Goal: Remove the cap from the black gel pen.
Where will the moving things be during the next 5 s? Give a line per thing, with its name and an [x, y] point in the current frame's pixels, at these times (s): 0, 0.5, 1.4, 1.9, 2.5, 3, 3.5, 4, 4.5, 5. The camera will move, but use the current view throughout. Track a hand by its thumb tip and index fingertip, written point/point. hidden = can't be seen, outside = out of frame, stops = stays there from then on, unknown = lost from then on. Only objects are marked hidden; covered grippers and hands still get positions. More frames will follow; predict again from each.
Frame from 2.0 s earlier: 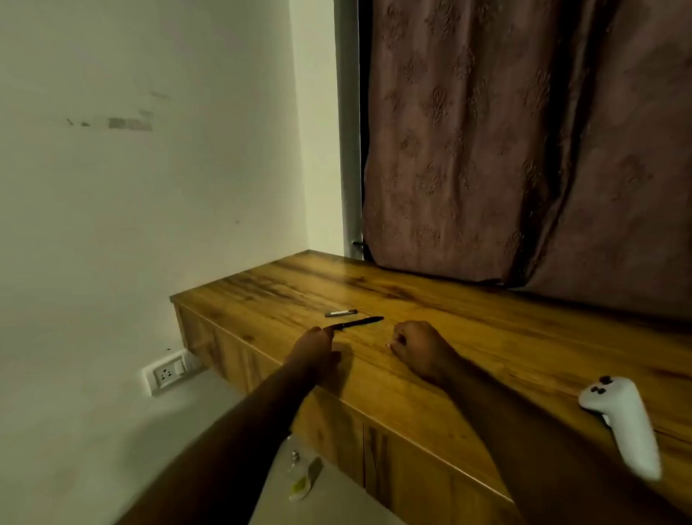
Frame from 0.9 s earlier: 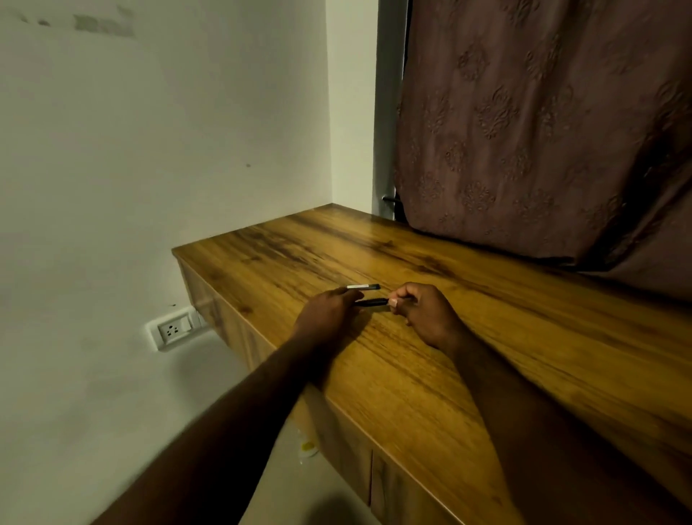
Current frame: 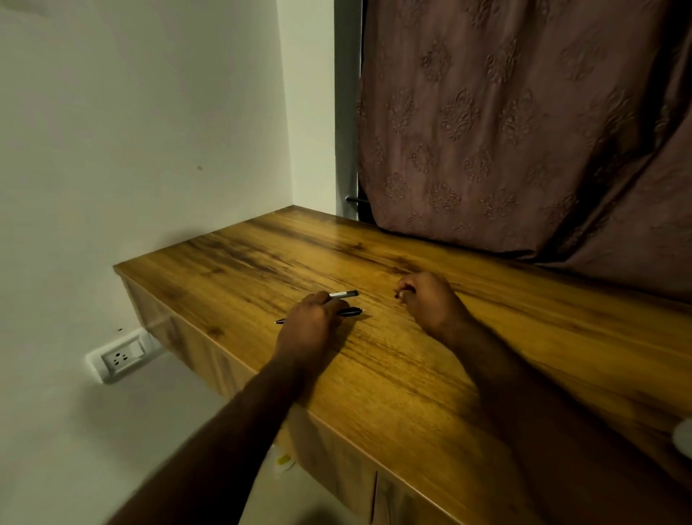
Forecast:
black pen barrel: [329, 315] [329, 316] [335, 311] [340, 306] [344, 309] [343, 318] [345, 319] [344, 322] [360, 323] [367, 323]
left hand: [353, 319]/[353, 308] [353, 312]/[349, 306] [354, 312]/[344, 304] [351, 309]/[346, 297] [355, 314]/[361, 293] [352, 317]/[350, 318] [346, 321]/[345, 324] [344, 325]/[347, 322] [347, 327]/[349, 328] [307, 299]/[312, 298]
right hand: [405, 292]/[394, 295] [427, 299]/[412, 299] [361, 307]/[359, 304] [372, 294]/[370, 300] [378, 291]/[378, 301] [422, 305]/[423, 309] [426, 314]/[424, 312] [433, 283]/[432, 286] [378, 322]/[370, 315] [412, 294]/[402, 288]

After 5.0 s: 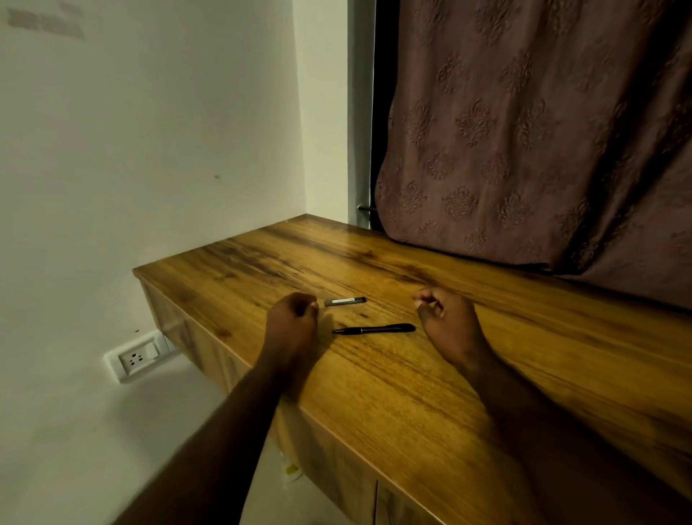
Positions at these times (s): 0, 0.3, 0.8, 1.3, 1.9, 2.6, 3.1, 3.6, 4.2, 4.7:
small clear refill case with white label: [345, 301] [345, 301] [350, 298] [329, 281] [376, 325] [376, 330] [363, 321] [369, 324] [374, 332] [385, 339]
square black refill case cap: [360, 300] [360, 300] [361, 297] [337, 273] [393, 323] [387, 325] hidden hidden hidden hidden
left hand: [315, 304]/[320, 303] [316, 300]/[313, 293] [350, 300]/[350, 305] [322, 290]/[326, 289] [384, 331]/[391, 320] [391, 336]/[381, 330] [367, 323]/[367, 317] [376, 327]/[373, 315] [391, 332]/[384, 318] [379, 339]/[384, 327]
right hand: [420, 301]/[410, 295] [403, 303]/[394, 300] [389, 311]/[376, 308] [383, 298]/[379, 289] [390, 313]/[387, 311] [392, 321]/[386, 321] [412, 328]/[408, 328] [415, 337]/[414, 338] [407, 316]/[400, 323] [395, 321]/[389, 335]

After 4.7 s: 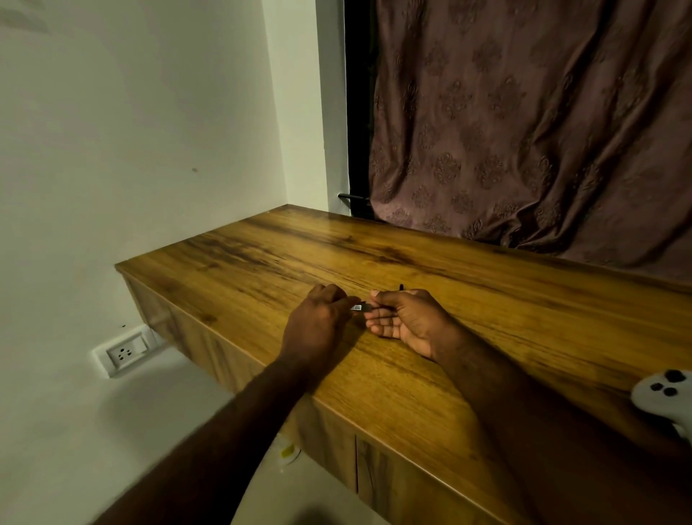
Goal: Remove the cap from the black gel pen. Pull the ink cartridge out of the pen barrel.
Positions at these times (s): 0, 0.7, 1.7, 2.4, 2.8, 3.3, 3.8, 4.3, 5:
small clear refill case with white label: [356, 307] [357, 306] [355, 307] [345, 299] stops
thin refill stick: hidden hidden hidden [366, 295] [385, 291] [407, 288] [429, 284] [418, 284] hidden
left hand: [354, 312]/[360, 302] [349, 322]/[360, 306] [361, 315]/[361, 302] [355, 303]/[351, 299] [356, 302]/[353, 297] [345, 300]/[342, 293] [347, 301]/[344, 295] [352, 302]/[350, 292] [354, 301]/[352, 296]
right hand: [369, 295]/[364, 308] [366, 303]/[363, 309] [372, 280]/[368, 305] [372, 291]/[370, 296] [375, 283]/[375, 288] [394, 271]/[392, 273] [425, 265]/[422, 267] [430, 274]/[427, 277] [419, 299]/[421, 307]

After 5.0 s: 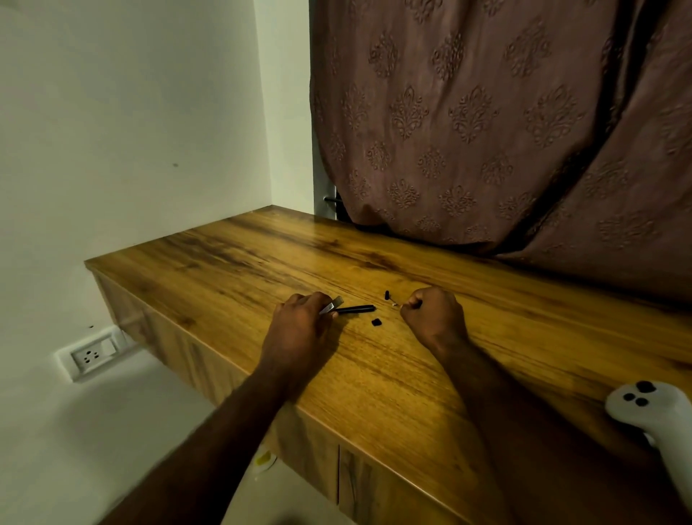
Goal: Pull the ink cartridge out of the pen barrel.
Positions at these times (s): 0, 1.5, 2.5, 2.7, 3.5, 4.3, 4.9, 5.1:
small clear refill case with white label: [329, 307] [326, 308] [325, 308] [325, 308] [328, 307] [292, 290] [307, 285] [302, 284]
square black refill case cap: [376, 323] hidden [350, 299] [351, 300] [350, 303] [305, 286] [320, 284] [319, 282]
left hand: [342, 307]/[339, 302] [342, 310]/[343, 298] [333, 311]/[339, 304] [334, 310]/[339, 305] [328, 310]/[332, 305] [283, 298]/[288, 298] [304, 291]/[296, 279] [275, 277]/[275, 284]
right hand: [404, 306]/[407, 314] [365, 312]/[372, 306] [356, 299]/[352, 293] [355, 301]/[352, 294] [360, 305]/[352, 294] [367, 305]/[349, 297] [356, 304]/[345, 298] [355, 300]/[344, 294]

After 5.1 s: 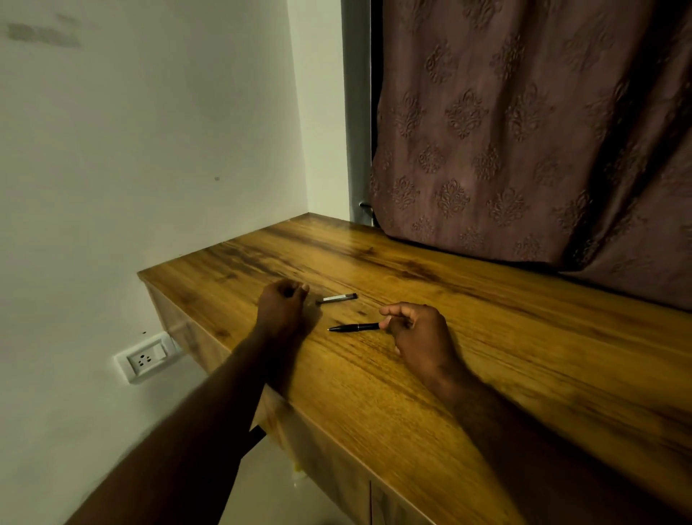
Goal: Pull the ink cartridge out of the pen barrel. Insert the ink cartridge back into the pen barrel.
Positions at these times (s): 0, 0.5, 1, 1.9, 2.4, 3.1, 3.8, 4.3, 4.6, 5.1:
black pen barrel: [363, 327] [371, 329] [378, 326] [378, 326] [336, 284] [333, 297] [346, 289] [350, 293] stops
thin refill stick: hidden hidden hidden hidden hidden [362, 292] [410, 263] hidden hidden hidden
left hand: [307, 289]/[307, 296] [349, 314]/[344, 311] [389, 325]/[377, 318] [382, 326]/[380, 325] [361, 290]/[355, 293] [365, 305]/[368, 305] [360, 295]/[365, 290] [359, 299]/[365, 284] stops
right hand: [390, 316]/[378, 308] [446, 282]/[444, 309] [432, 319]/[440, 325] [448, 310]/[449, 317] [396, 298]/[394, 305] [364, 310]/[361, 314] [395, 277]/[394, 270] [397, 267]/[392, 263] [400, 270]/[393, 266] [399, 273]/[393, 268]

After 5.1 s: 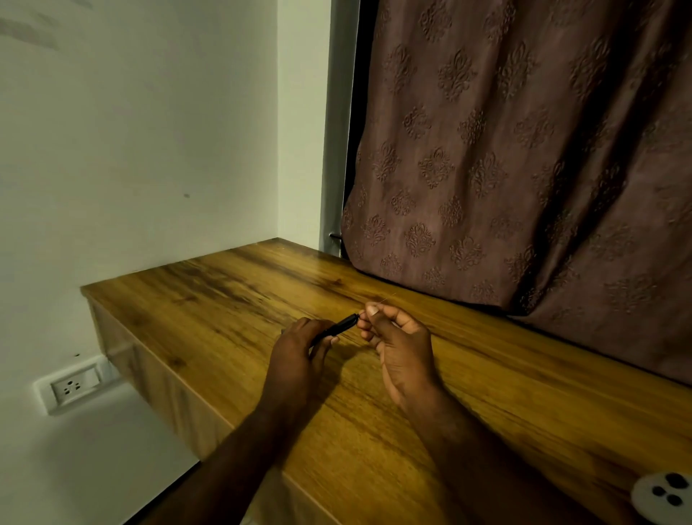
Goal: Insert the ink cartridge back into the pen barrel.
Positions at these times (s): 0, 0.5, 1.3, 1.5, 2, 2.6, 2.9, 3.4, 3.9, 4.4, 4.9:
black pen barrel: [330, 331] [332, 333] [333, 333] [333, 333] [339, 334] [340, 338] stops
tiny pale pen end plug: [398, 357] [398, 357] [398, 357] [398, 357] [398, 357] [397, 356] [380, 335] [373, 331] [374, 334] hidden hidden
left hand: [332, 336]/[338, 323] [333, 339]/[339, 325] [334, 336]/[338, 323] [335, 336]/[340, 325] [334, 340]/[344, 320] [336, 343]/[347, 325] [343, 343]/[347, 328] [341, 347]/[347, 330] [338, 359]/[347, 331] stops
right hand: [370, 310]/[364, 305] [365, 317]/[361, 315] [376, 318]/[369, 298] [369, 320]/[361, 303] [401, 348]/[402, 352] [398, 351]/[399, 360] [381, 334]/[379, 331] [376, 331]/[372, 325] [377, 331]/[372, 328] stops

